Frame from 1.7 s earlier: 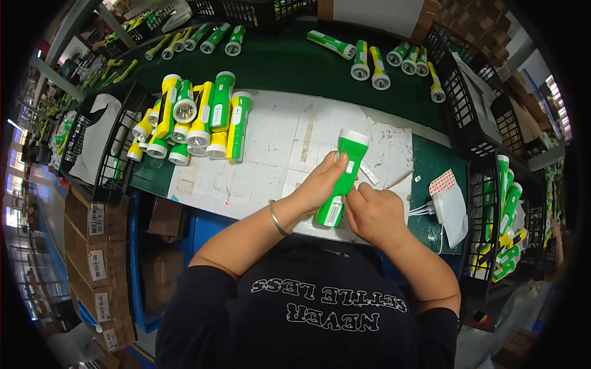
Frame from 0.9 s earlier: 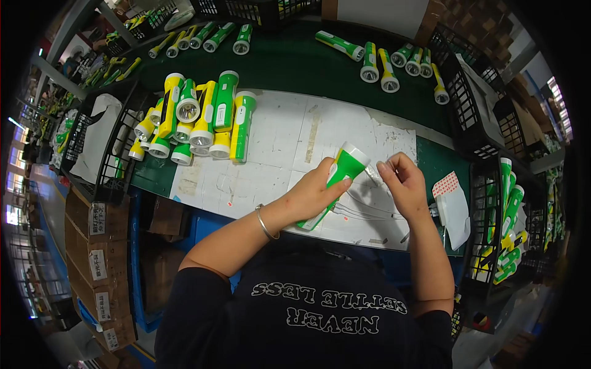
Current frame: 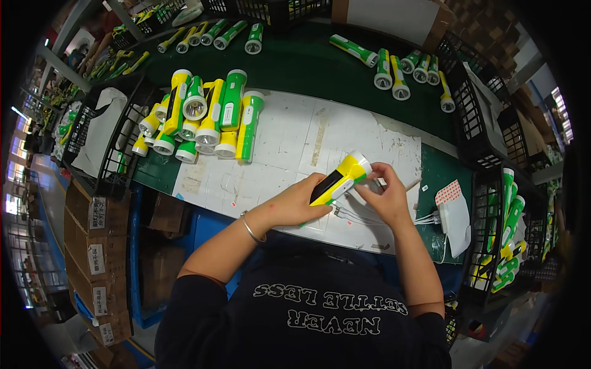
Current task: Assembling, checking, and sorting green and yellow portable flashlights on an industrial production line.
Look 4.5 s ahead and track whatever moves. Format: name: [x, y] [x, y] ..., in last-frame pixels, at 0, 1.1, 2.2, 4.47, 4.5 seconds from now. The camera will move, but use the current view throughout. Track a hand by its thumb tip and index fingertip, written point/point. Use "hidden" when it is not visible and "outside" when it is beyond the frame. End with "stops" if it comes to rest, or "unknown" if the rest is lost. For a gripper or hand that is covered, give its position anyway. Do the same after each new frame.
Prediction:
green and yellow flashlight: [334, 184] [339, 166] [506, 193] hidden hidden
green and yellow flashlight: [398, 77] [398, 77] [398, 77] [343, 184] [343, 183]
white charging cable: [365, 218] [374, 209] [368, 216] stops
left hand: [328, 212]/[326, 185] [339, 189]/[335, 159] [345, 171]/[350, 161] [347, 166]/[352, 162] [346, 166]/[352, 162]
right hand: [357, 192]/[368, 170] [369, 198]/[370, 196] [422, 113]/[434, 102] [345, 199]/[367, 207] [349, 196]/[371, 205]

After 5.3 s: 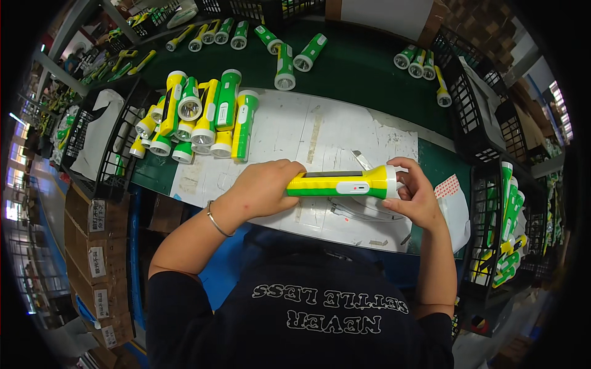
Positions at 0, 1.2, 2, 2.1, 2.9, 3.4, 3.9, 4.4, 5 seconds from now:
green and yellow flashlight: [340, 184] [345, 168] [341, 154] [366, 159] [512, 219] [515, 236] hidden hidden hidden
green and yellow flashlight: [311, 52] [311, 52] [311, 52] [311, 52] [311, 52] [311, 52] [311, 52] [332, 65] [349, 179]
white charging cable: [365, 215] [379, 195] [370, 214] stops
left hand: [295, 199]/[301, 176] [344, 193]/[338, 158] [361, 178]/[360, 151] [353, 168]/[355, 143] [336, 168]/[343, 154] [336, 171]/[341, 157] [341, 174]/[345, 159] [315, 170]/[317, 158] [340, 170]/[365, 182]
right hand: [381, 207]/[388, 163] [366, 181]/[365, 179] [349, 204]/[358, 180] [383, 206]/[394, 187] [495, 225]/[520, 214] [510, 240]/[518, 230] [440, 110]/[447, 92] [325, 87]/[330, 68] [391, 176]/[386, 154]

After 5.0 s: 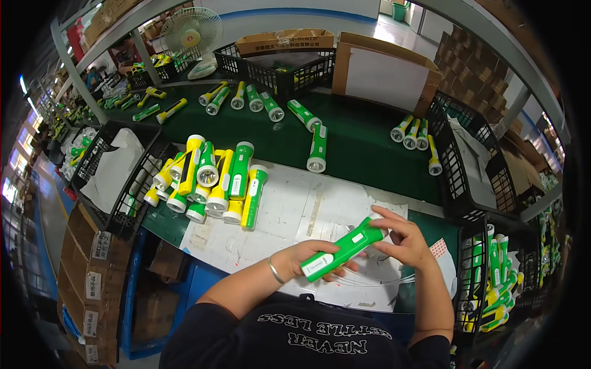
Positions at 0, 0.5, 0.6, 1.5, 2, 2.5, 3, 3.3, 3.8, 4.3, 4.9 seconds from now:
green and yellow flashlight: [344, 249] [335, 258] [335, 258] [338, 256] [333, 252] [334, 263] [317, 261] [323, 249] [340, 246] [340, 247] [508, 232]
white charging cable: [369, 282] [369, 282] [369, 282] [369, 282] [369, 282] [369, 282] [369, 282] [355, 275] [366, 267] [365, 267] [369, 277]
left hand: [335, 244]/[357, 253] [336, 238]/[350, 244] [338, 239]/[349, 245] [345, 238]/[348, 242] [328, 230]/[343, 240] [334, 277]/[333, 257] [316, 281]/[319, 256] [327, 265]/[324, 238] [342, 268]/[338, 237] [336, 261]/[332, 231] [357, 198]/[352, 172]
right hand: [379, 250]/[375, 231] [374, 266]/[374, 256] [373, 270]/[373, 259] [348, 278]/[353, 276] [329, 282]/[349, 286] [356, 267]/[361, 244] [345, 267]/[350, 236] [341, 257]/[344, 251] [356, 257]/[356, 257] [352, 263]/[353, 262] [497, 249]/[500, 254]

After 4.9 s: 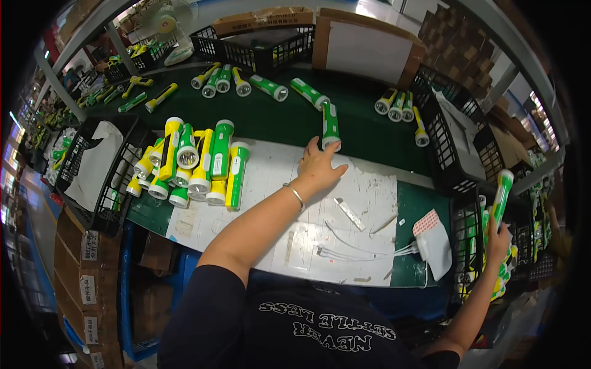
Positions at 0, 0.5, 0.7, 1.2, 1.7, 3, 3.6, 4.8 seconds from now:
green and yellow flashlight: [500, 203] [495, 224] hidden hidden hidden hidden hidden hidden
green and yellow flashlight: [331, 125] [327, 132] [350, 186] [338, 221] [338, 227] [323, 235] [319, 237] hidden
left hand: [342, 171]/[335, 144] [319, 131]/[319, 112] [332, 151]/[330, 128] [335, 198]/[342, 206] [339, 205]/[346, 204] [288, 250]/[293, 229] [289, 263]/[290, 240] [372, 179]/[462, 111]
right hand: [490, 220]/[493, 225] [482, 225]/[488, 219] [378, 228]/[378, 208] [331, 249]/[332, 252] [346, 246]/[351, 244] [359, 253]/[359, 215] [360, 254]/[358, 213] [472, 253]/[524, 152]

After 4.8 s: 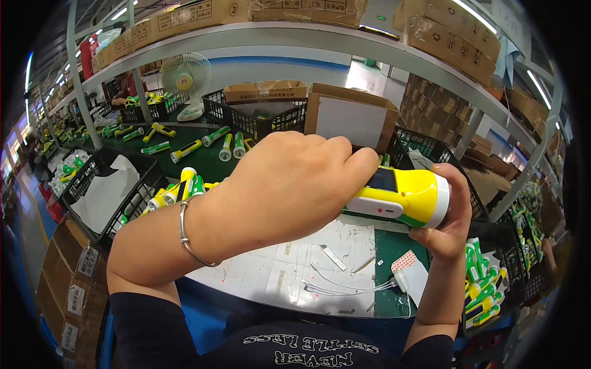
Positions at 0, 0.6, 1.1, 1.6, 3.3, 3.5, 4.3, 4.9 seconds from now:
green and yellow flashlight: [383, 195] [225, 268] [65, 258] [71, 260] hidden hidden hidden hidden
green and yellow flashlight: [308, 165] [308, 165] [308, 165] [308, 165] [306, 266] [307, 267] [302, 260] [302, 270]
left hand: [326, 197]/[367, 151] [232, 284]/[225, 250] [65, 265]/[52, 265] [74, 258]/[62, 261] [310, 249]/[318, 256] [309, 248]/[318, 255] [290, 236]/[312, 248] [313, 264]/[314, 260]
right hand: [407, 238]/[432, 163] [254, 282]/[241, 246] [259, 247]/[251, 214] [296, 229]/[299, 209] [338, 279]/[338, 265] [335, 281]/[337, 275] [303, 300]/[318, 298] [334, 253]/[336, 243]

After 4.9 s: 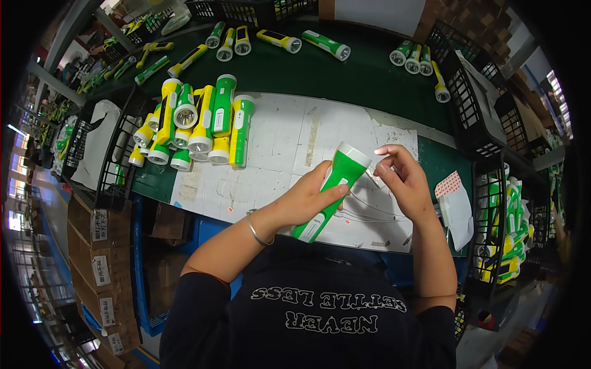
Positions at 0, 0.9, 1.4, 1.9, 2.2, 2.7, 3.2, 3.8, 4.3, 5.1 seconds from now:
green and yellow flashlight: [331, 192] [323, 199] [337, 174] [347, 173] [347, 181] [365, 156] [515, 193] hidden hidden hidden
green and yellow flashlight: [440, 82] [440, 82] [440, 82] [440, 82] [440, 82] [440, 82] [440, 82] [438, 85] [352, 180] [342, 181]
white charging cable: [374, 209] [374, 209] [372, 199] [378, 199] [377, 201] [393, 210] [393, 210] [393, 210] [393, 210] hidden
left hand: [347, 187]/[347, 178] [317, 217]/[318, 190] [335, 202]/[325, 168] [338, 196]/[335, 162] [338, 201]/[337, 169] [363, 193]/[360, 154] [345, 172]/[350, 156] [325, 158]/[325, 145] [367, 173]/[367, 164] [348, 160]/[353, 161]
right hand: [376, 171]/[378, 155] [363, 209]/[365, 167] [360, 189]/[360, 186] [363, 188]/[364, 191] [361, 191]/[363, 195] [369, 207]/[382, 182] [507, 194]/[518, 196] [437, 96]/[447, 94] [403, 152]/[389, 156] [358, 202]/[364, 197]

